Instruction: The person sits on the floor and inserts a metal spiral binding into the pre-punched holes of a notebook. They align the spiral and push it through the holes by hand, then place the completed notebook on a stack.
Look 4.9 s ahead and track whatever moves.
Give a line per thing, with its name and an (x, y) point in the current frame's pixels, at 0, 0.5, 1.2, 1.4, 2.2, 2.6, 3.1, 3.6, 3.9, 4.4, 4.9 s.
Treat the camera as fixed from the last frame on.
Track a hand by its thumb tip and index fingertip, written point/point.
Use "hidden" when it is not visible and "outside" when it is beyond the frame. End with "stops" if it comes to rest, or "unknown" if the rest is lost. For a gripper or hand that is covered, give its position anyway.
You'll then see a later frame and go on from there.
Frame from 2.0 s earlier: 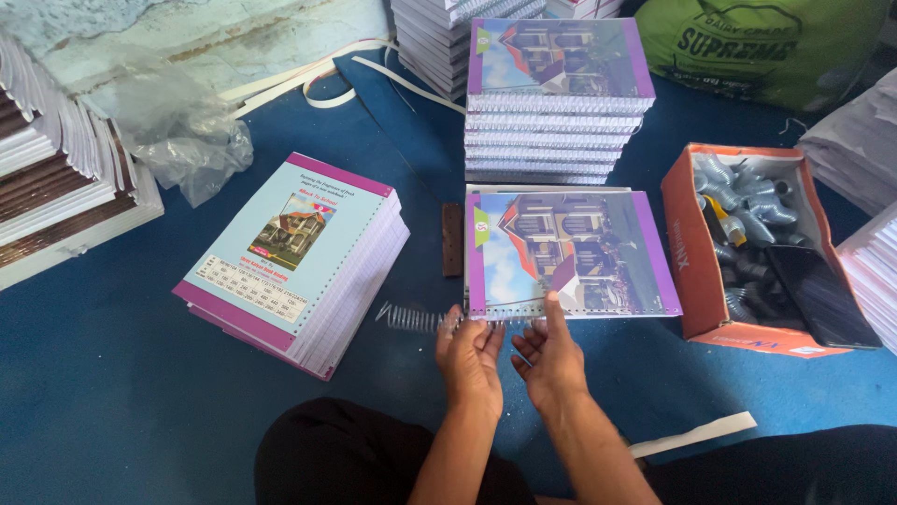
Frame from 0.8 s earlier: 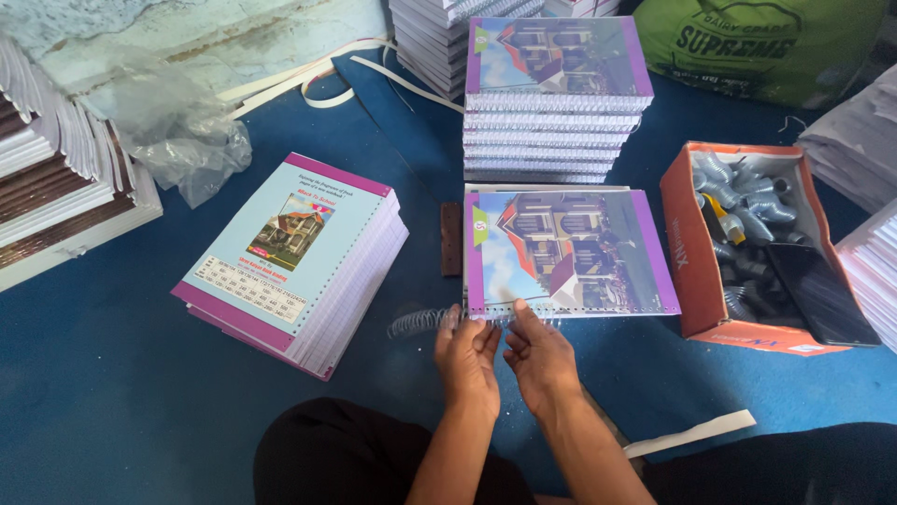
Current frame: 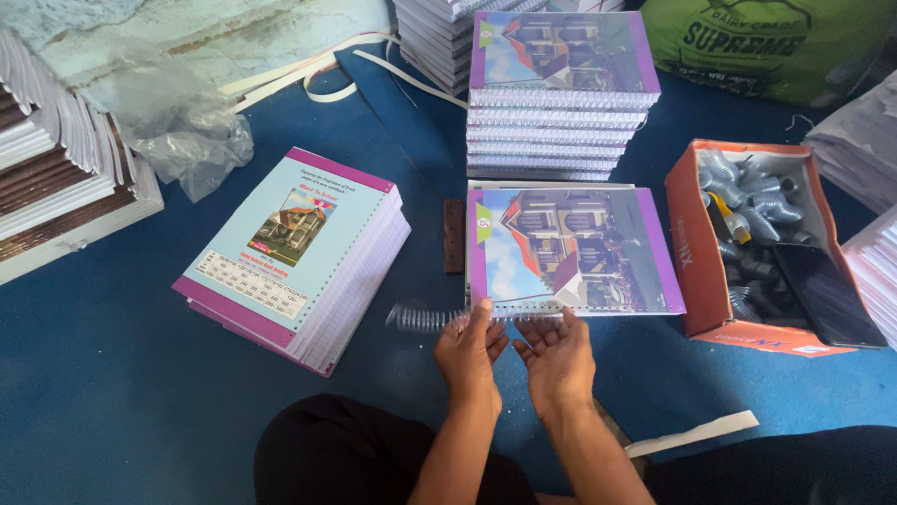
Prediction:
left hand: (483, 304)/(482, 309) (471, 315)/(455, 304) (483, 311)/(458, 305) (485, 300)/(470, 307) (483, 313)/(460, 303) (476, 298)/(473, 308) (483, 312)/(464, 300) (482, 310)/(465, 300) (479, 301)/(476, 308) stops
right hand: (569, 309)/(540, 304) (567, 303)/(542, 315) (545, 298)/(532, 304) (534, 316)/(532, 307) (540, 301)/(532, 312) (576, 308)/(548, 305) (582, 301)/(550, 317) (546, 303)/(536, 311) (536, 316)/(536, 306) (531, 315)/(530, 307) (538, 309)/(531, 311)

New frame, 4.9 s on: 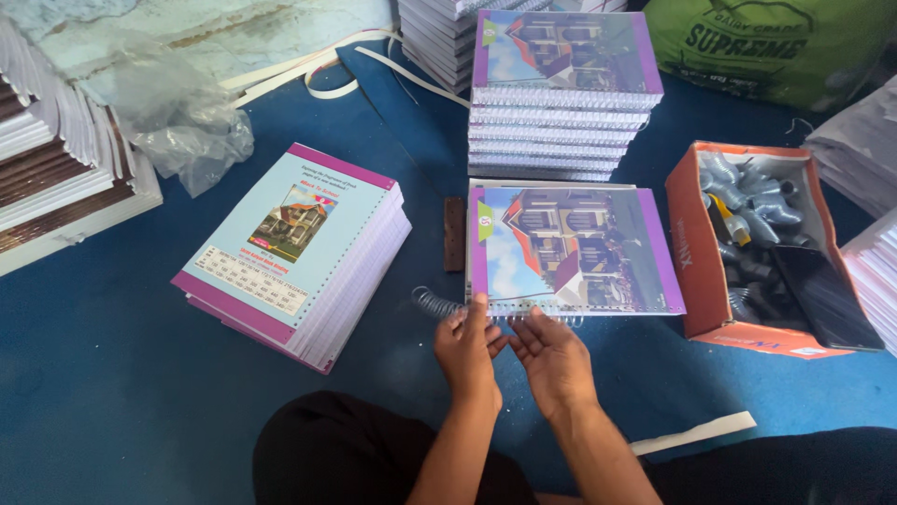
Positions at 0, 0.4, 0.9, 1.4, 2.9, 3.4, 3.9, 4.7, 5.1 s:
right hand: (539, 311)/(532, 312) (583, 309)/(556, 305) (584, 299)/(556, 317) (552, 306)/(547, 306) (594, 310)/(566, 303) (594, 303)/(567, 319) (558, 302)/(549, 309) (546, 312)/(538, 305) (553, 302)/(540, 314)

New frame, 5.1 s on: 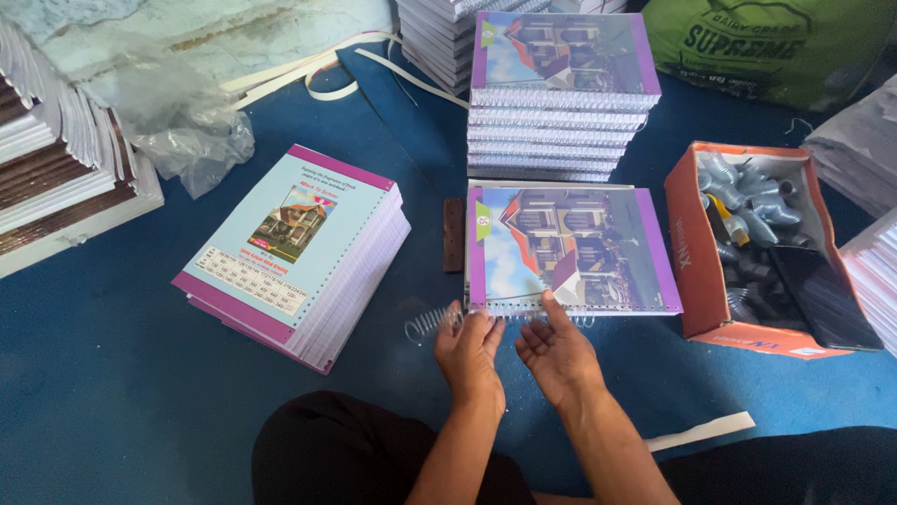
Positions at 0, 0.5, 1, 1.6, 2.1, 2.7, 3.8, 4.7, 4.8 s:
left hand: (479, 305)/(464, 300) (478, 304)/(463, 304) (477, 305)/(471, 303) (494, 312)/(480, 302) (491, 306)/(493, 303) (501, 311)/(501, 304) (502, 313)/(498, 303) (512, 310)/(508, 301) (509, 307)/(508, 306)
right hand: (551, 300)/(539, 312) (551, 300)/(537, 315) (593, 300)/(569, 313) (577, 298)/(562, 307) (571, 306)/(568, 309) (579, 305)/(568, 315) (596, 299)/(567, 322) (589, 299)/(567, 307) (599, 300)/(567, 303)

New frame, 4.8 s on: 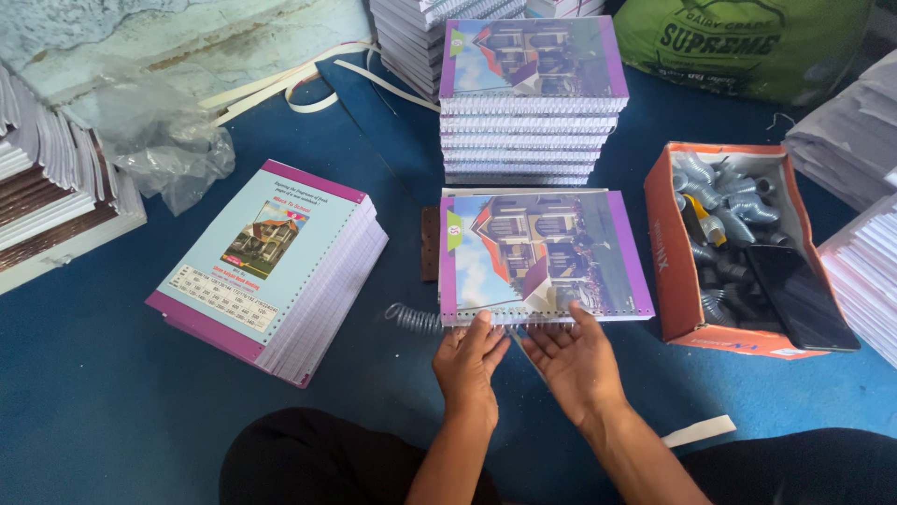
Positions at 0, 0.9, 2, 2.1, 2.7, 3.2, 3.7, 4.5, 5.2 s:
left hand: (484, 315)/(486, 313) (475, 316)/(478, 306) (459, 311)/(471, 312) (460, 305)/(468, 316) (454, 317)/(464, 309) (472, 302)/(474, 316) (465, 300)/(462, 300) (455, 301)/(463, 308) (469, 313)/(458, 305)
right hand: (576, 306)/(546, 309) (558, 307)/(547, 319) (552, 311)/(540, 323) (562, 314)/(544, 319) (583, 305)/(556, 314) (560, 309)/(555, 307) (562, 310)/(551, 309) (550, 315)/(548, 309) (553, 304)/(539, 321)

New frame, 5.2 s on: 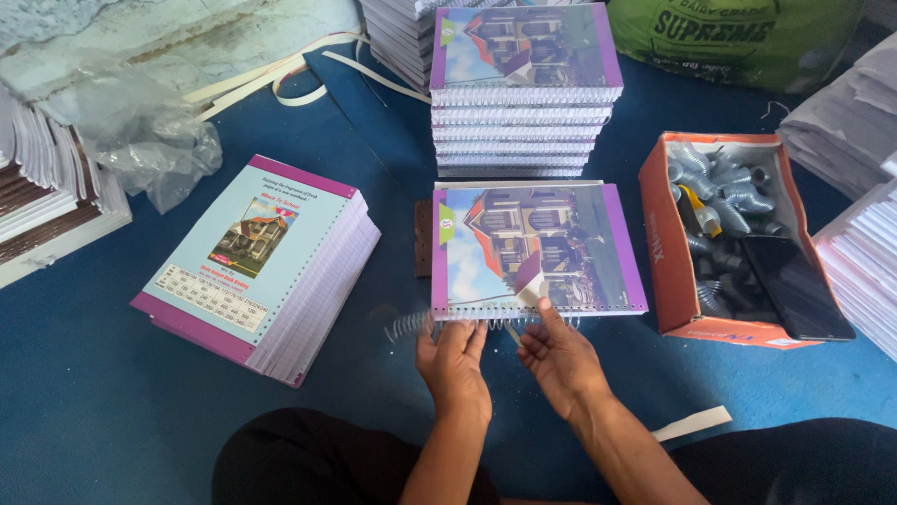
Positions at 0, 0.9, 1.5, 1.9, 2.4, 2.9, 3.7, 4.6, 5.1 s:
right hand: (546, 302)/(533, 319) (583, 308)/(552, 306) (582, 298)/(555, 317) (550, 307)/(547, 306) (544, 314)/(542, 309) (537, 317)/(534, 311) (547, 305)/(538, 319) (588, 312)/(582, 316) (591, 303)/(568, 317)

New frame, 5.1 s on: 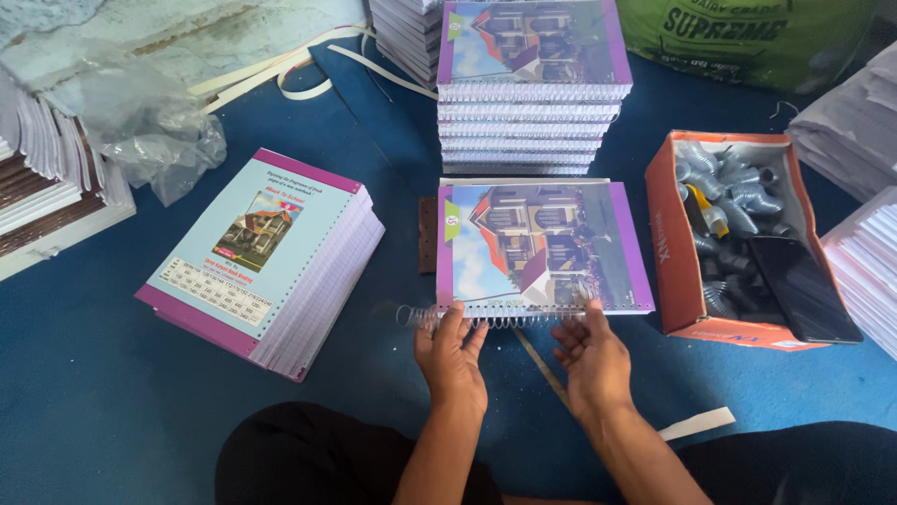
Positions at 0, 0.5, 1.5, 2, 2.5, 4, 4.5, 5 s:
left hand: (458, 303)/(448, 304) (457, 296)/(452, 306) (475, 305)/(465, 311) (482, 306)/(469, 306) (455, 310)/(461, 305) (480, 304)/(462, 306) (473, 303)/(458, 307) (500, 308)/(478, 300)
right hand: (597, 301)/(572, 314) (569, 311)/(566, 304) (551, 314)/(545, 312) (550, 308)/(543, 310) (603, 316)/(593, 316) (562, 311)/(558, 308) (559, 308)/(552, 312) (556, 308)/(545, 308)

